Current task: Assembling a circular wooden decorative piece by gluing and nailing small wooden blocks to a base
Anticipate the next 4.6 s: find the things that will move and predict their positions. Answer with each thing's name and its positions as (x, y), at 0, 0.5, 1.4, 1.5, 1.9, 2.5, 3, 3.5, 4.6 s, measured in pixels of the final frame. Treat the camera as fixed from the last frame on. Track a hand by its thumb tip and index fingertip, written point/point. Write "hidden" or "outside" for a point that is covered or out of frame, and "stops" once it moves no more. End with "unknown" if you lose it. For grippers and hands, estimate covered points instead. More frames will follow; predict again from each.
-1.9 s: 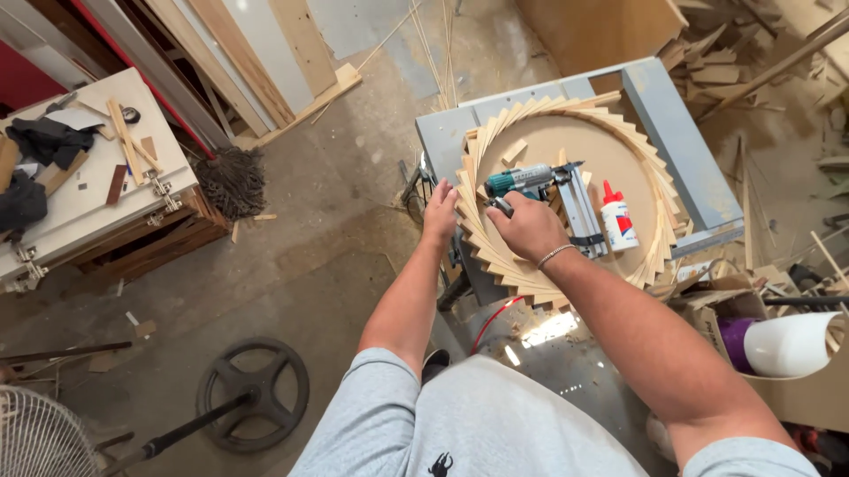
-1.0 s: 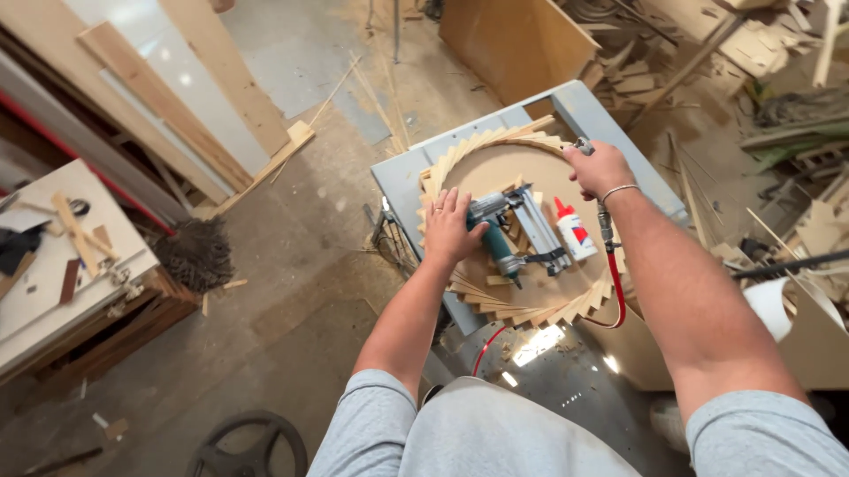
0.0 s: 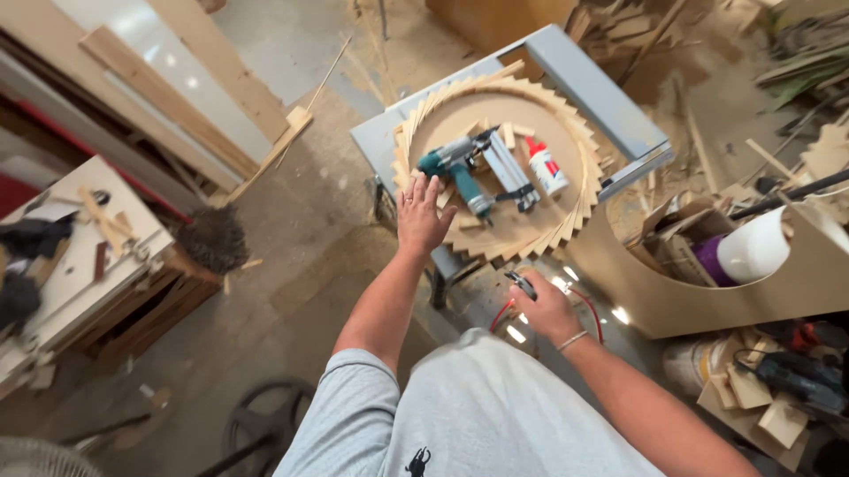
metal air blow gun: (523, 285) (550, 320) (423, 262) (410, 250) (384, 203) (385, 143) (438, 88) (488, 81) (587, 116)
red air hose: (592, 311) (618, 351) (527, 290) (514, 282) (408, 293) (391, 272) (524, 256) (546, 258) hidden
left hand: (456, 211)/(436, 179) (454, 276)/(440, 248) (407, 250)/(409, 246) (396, 234)/(400, 229) (381, 192)/(390, 189) (407, 187)/(393, 171) (404, 164)/(386, 144) (462, 142)/(444, 119) (488, 144)/(477, 119)
right hand: (511, 290)/(518, 286) (539, 321)/(548, 326) (420, 271)/(435, 269) (409, 260)/(424, 257) (380, 212)/(395, 211) (375, 150)/(402, 165) (427, 78)/(450, 93) (477, 67)/(491, 81) (580, 99)/(583, 123)

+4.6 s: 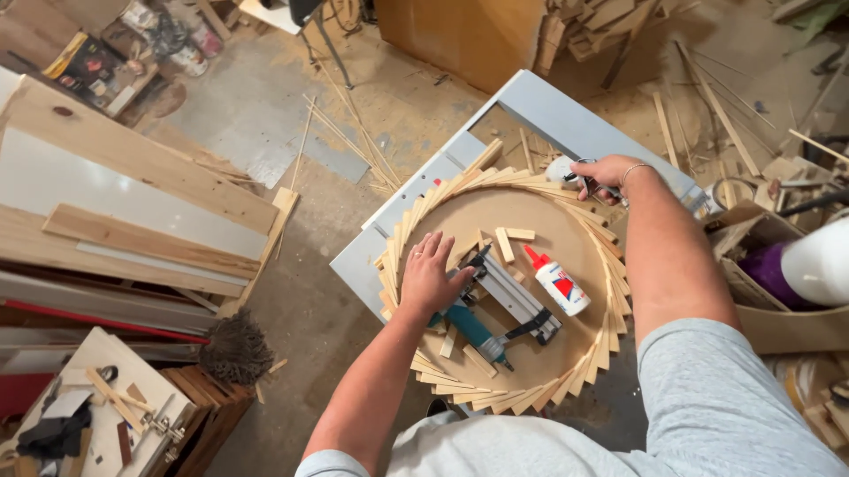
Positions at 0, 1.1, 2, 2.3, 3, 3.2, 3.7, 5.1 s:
metal air blow gun: (584, 179) (684, 306) (432, 455) (370, 417) (636, 441) outside (732, 446) (626, 263)
red air hose: hidden (638, 346) (583, 451) (522, 472) outside outside outside (642, 368)
left hand: (473, 273)/(453, 239) (552, 315)/(548, 268) (368, 453)/(366, 450) (373, 459)/(375, 458) (529, 389)/(508, 331) (555, 378)/(529, 320) (580, 355)/(555, 304) (509, 238)/(486, 201)
right hand: (570, 163)/(581, 185) (662, 301)/(659, 309) (425, 467)/(437, 447) (358, 424)/(374, 414) (625, 433)/(629, 434) outside (714, 438)/(707, 441) (612, 265)/(619, 272)

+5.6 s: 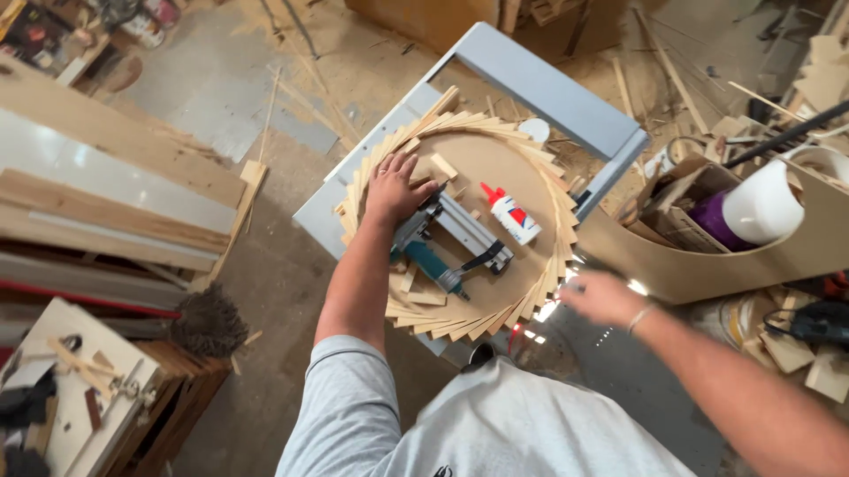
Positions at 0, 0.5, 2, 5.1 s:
metal air blow gun: (573, 285) (484, 213) (826, 166) hidden
red air hose: (515, 337) (553, 313) (698, 334) (620, 262)
left hand: (438, 184)/(416, 157) (430, 189)/(408, 168) (653, 309)/(662, 343) (579, 273)/(590, 293)
right hand: (559, 292)/(569, 303) (464, 220)/(479, 230) (821, 161)/(791, 186) (781, 114)/(768, 116)

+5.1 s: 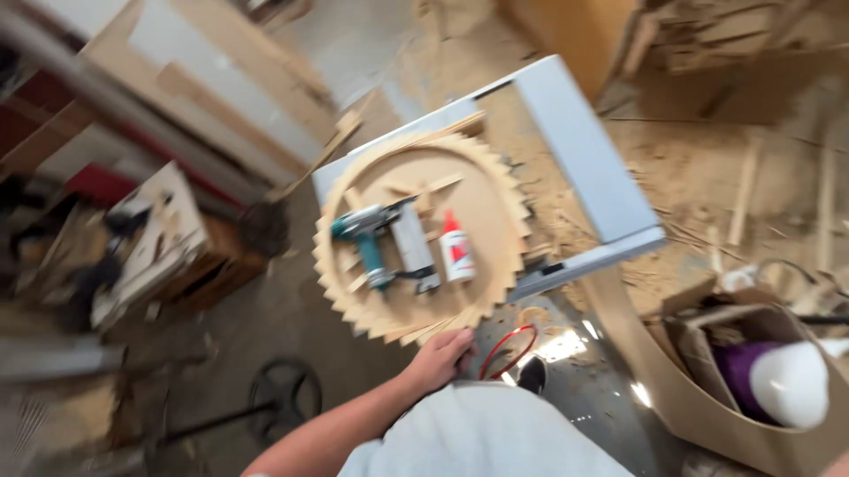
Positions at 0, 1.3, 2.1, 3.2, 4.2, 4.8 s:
red air hose: (517, 342) (295, 349) (286, 378) (276, 341) (296, 388) (333, 414)
teal and silver nail gun: (385, 241) (328, 188) (309, 249) (354, 279) (339, 298) (417, 296)
left hand: (471, 331)/(474, 353) (304, 321)/(321, 333) (312, 335)/(328, 348) (316, 345)/(321, 383) (319, 354)/(332, 382) (328, 394)/(350, 394)
right hand: (826, 286)/(810, 280) (289, 236)/(305, 218) (263, 286)/(275, 273) (308, 299)/(319, 298) (294, 316)/(307, 313) (372, 322)/(389, 324)

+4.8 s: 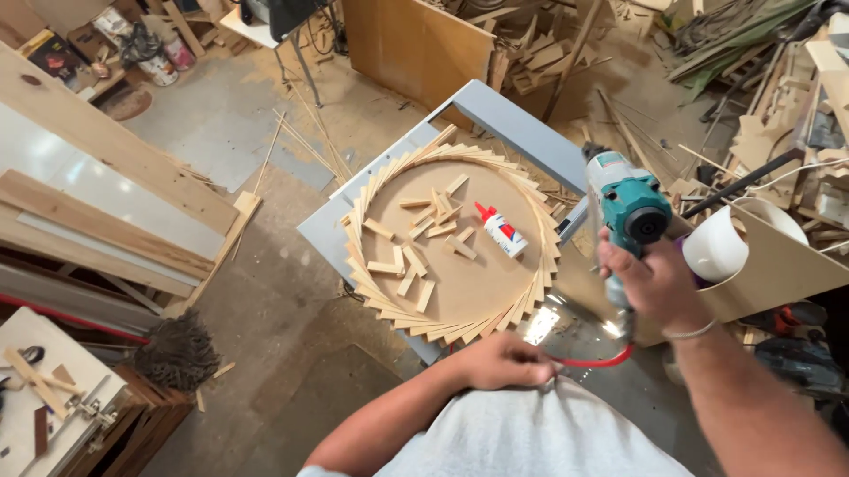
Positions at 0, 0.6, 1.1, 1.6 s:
red air hose: (597, 363) (610, 234) (581, 243) (587, 237)
teal and silver nail gun: (624, 212) (586, 132) (545, 133) (542, 135)
left hand: (549, 371)/(554, 367) (504, 334)/(499, 349) (524, 327)/(524, 336) (527, 311)/(526, 319)
right hand: (605, 248)/(601, 253) (583, 167)/(597, 154) (532, 158)/(546, 145) (528, 161)/(547, 146)

